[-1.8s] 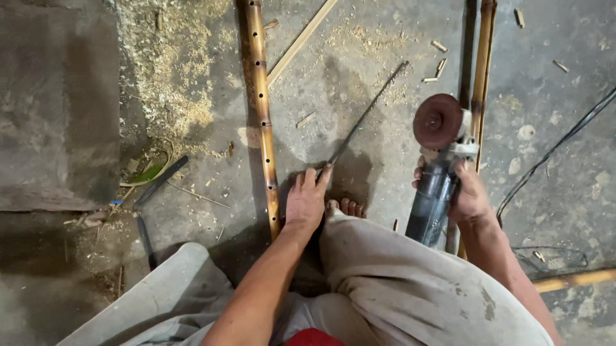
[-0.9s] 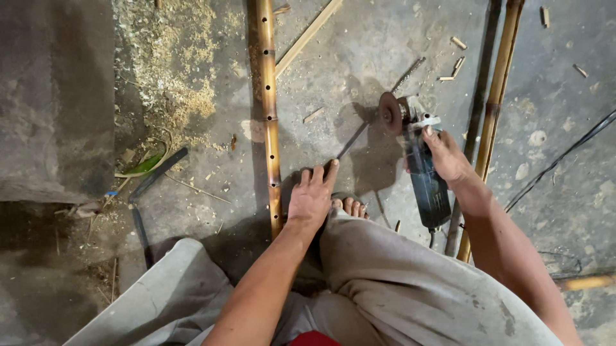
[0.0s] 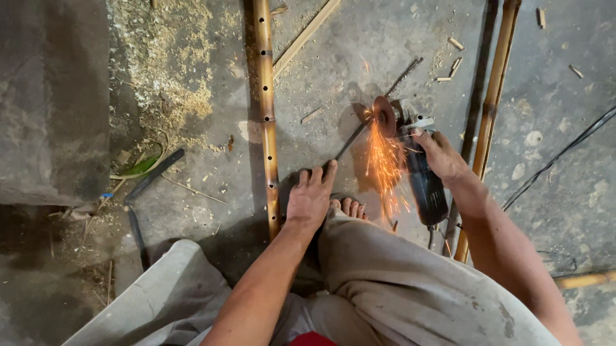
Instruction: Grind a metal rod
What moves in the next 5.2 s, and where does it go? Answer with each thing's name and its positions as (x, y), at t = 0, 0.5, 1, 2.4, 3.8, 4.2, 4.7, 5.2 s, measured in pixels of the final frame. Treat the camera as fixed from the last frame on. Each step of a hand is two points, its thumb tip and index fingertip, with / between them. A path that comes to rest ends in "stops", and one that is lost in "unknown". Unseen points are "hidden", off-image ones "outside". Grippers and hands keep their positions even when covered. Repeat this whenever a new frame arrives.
angle grinder: (417, 160) (415, 161) (415, 161) (408, 159) (410, 158) (412, 159) (424, 162) (437, 173)
long thin metal rod: (366, 124) (366, 124) (365, 125) (359, 124) (360, 123) (362, 123) (362, 117) (369, 143)
left hand: (328, 196)/(333, 162) (330, 203)/(331, 165) (325, 195)/(332, 162) (321, 185)/(328, 163) (321, 187)/(329, 162) (325, 189)/(330, 162) (325, 180)/(328, 158) (333, 174)/(336, 167)
right hand: (408, 128)/(422, 134) (394, 128)/(399, 146) (419, 148)/(413, 130) (410, 129)/(416, 144) (410, 126)/(416, 136) (413, 148)/(413, 127) (422, 128)/(436, 135) (430, 146)/(427, 151)

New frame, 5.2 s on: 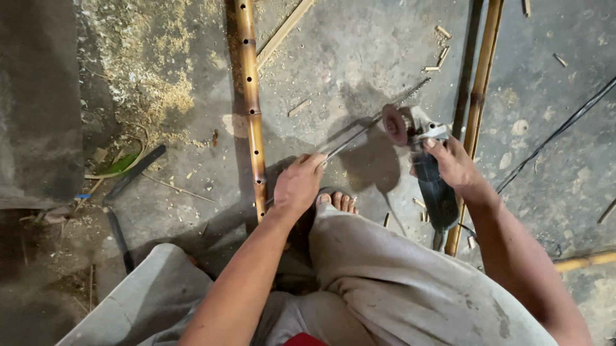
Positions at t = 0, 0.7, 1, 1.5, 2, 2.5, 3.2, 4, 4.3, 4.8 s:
angle grinder: (427, 163) (438, 158) (442, 156) (443, 150) (443, 152) (436, 153) (430, 165) (427, 170) stops
long thin metal rod: (358, 135) (361, 125) (363, 124) (362, 125) (363, 125) (367, 130) (369, 146) stops
left hand: (323, 168)/(326, 160) (327, 150)/(331, 142) (326, 156)/(339, 144) (323, 159)/(337, 143) (325, 155)/(335, 139) (329, 166)/(336, 152) (341, 177)/(349, 162) stops
right hand: (420, 137)/(416, 141) (430, 134)/(427, 147) (435, 130)/(433, 136) (426, 122)/(425, 122) (429, 128)/(426, 122) (422, 126)/(418, 133) (418, 134)/(414, 157) (432, 141)/(430, 156) (429, 141)/(433, 150) (434, 154)/(436, 150)

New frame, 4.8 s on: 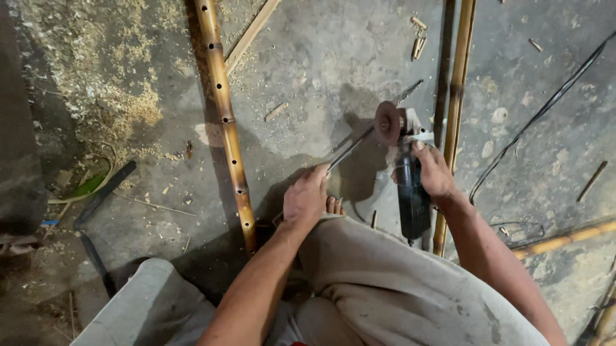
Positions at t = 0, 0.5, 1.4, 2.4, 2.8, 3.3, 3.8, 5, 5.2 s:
angle grinder: (408, 168) (408, 170) (405, 167) (403, 166) (403, 165) (400, 165) (403, 164) (405, 161) (407, 155)
left hand: (325, 181)/(329, 168) (326, 178)/(324, 173) (328, 175)/(323, 171) (329, 174)/(324, 173) (327, 174)/(321, 174) (329, 174)/(320, 177) (328, 174)/(321, 172) (321, 172)/(319, 171) (329, 173)/(319, 176)
right hand: (416, 149)/(417, 144) (396, 151)/(391, 163) (407, 138)/(409, 154) (408, 137)/(404, 147) (411, 134)/(413, 138) (410, 137)/(407, 148) (395, 135)/(394, 148) (410, 126)/(408, 134) (405, 116)/(396, 131)

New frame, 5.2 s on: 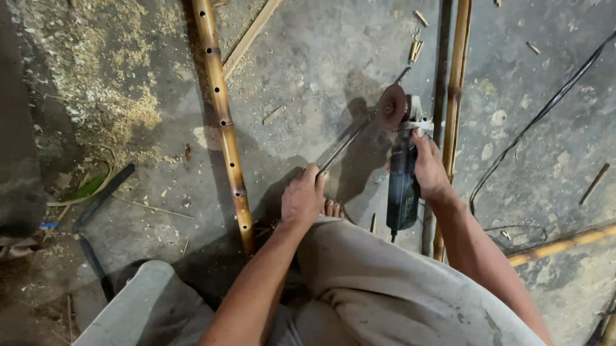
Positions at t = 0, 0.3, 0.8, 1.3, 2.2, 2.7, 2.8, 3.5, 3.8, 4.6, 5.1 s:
angle grinder: (403, 158) (402, 162) (401, 166) (399, 166) (398, 168) (398, 170) (398, 167) (397, 169) (397, 170) (421, 144) (441, 158)
long thin metal rod: (344, 146) (344, 146) (344, 148) (344, 147) (344, 147) (343, 149) (343, 147) (344, 145) (343, 147) (267, 83) (203, 78)
left hand: (327, 176)/(317, 179) (323, 177)/(318, 178) (324, 174)/(318, 171) (326, 174)/(320, 183) (326, 172)/(318, 179) (322, 174)/(320, 174) (321, 172)/(318, 176) (328, 170)/(318, 181) (325, 167)/(319, 177) (268, 121)/(264, 131) (171, 125)/(180, 132)
right hand: (400, 119)/(393, 134) (413, 131)/(411, 137) (411, 133)/(407, 138) (407, 141)/(405, 138) (407, 139)/(404, 144) (400, 135)/(408, 140) (410, 138)/(413, 143) (399, 138)/(406, 144) (404, 137)/(406, 148) (419, 142)/(437, 118) (431, 147)/(426, 153)

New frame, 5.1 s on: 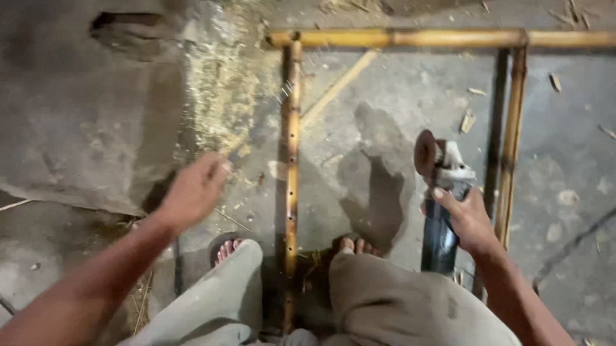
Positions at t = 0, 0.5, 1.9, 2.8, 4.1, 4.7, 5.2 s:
angle grinder: (444, 200) (421, 207) (397, 200) (396, 203) (397, 203) (390, 205) (398, 203)
long thin metal rod: (248, 135) (297, 167) (284, 174) stops
left hand: (223, 166)/(229, 171) (269, 170)/(279, 167) (291, 173)/(285, 176) (297, 179)/(288, 180) stops
right hand: (432, 189)/(431, 195) (398, 203)/(396, 173) (361, 199)/(377, 173) (365, 202)/(376, 185) (370, 202)/(380, 180) (354, 201)/(365, 184) (371, 198)/(379, 176)

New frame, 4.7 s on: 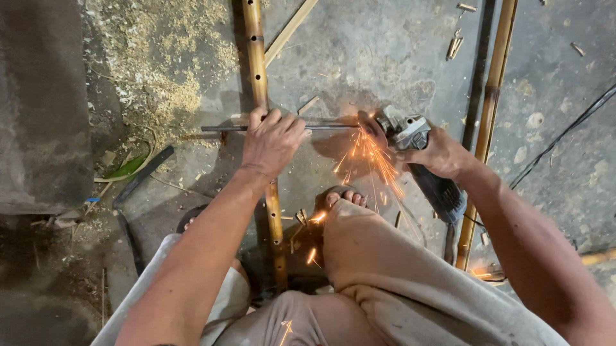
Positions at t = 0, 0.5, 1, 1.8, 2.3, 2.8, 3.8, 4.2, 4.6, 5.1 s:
angle grinder: (423, 161) (424, 159) (423, 163) (424, 159) (421, 157) (448, 162) (469, 17) (324, 72) (274, 13) outside
long thin metal rod: (304, 127) (305, 126) (309, 126) (309, 124) (310, 125) (317, 102) (162, 63) stops
left hand: (306, 132)/(292, 135) (309, 130)/(295, 130) (310, 133)/(294, 133) (306, 123)/(297, 128) (309, 125)/(296, 129) (304, 110)/(293, 107) (463, 263)/(422, 159) (75, 75)/outside outside outside
right hand: (380, 157)/(391, 137) (394, 154)/(401, 129) (391, 158)/(400, 135) (393, 154)/(401, 132) (386, 151)/(396, 124) (418, 158)/(422, 135) (425, 66)/(420, 46) (287, 124)/(315, 104) (242, 46)/(273, 41) (227, 23)/(262, 25)

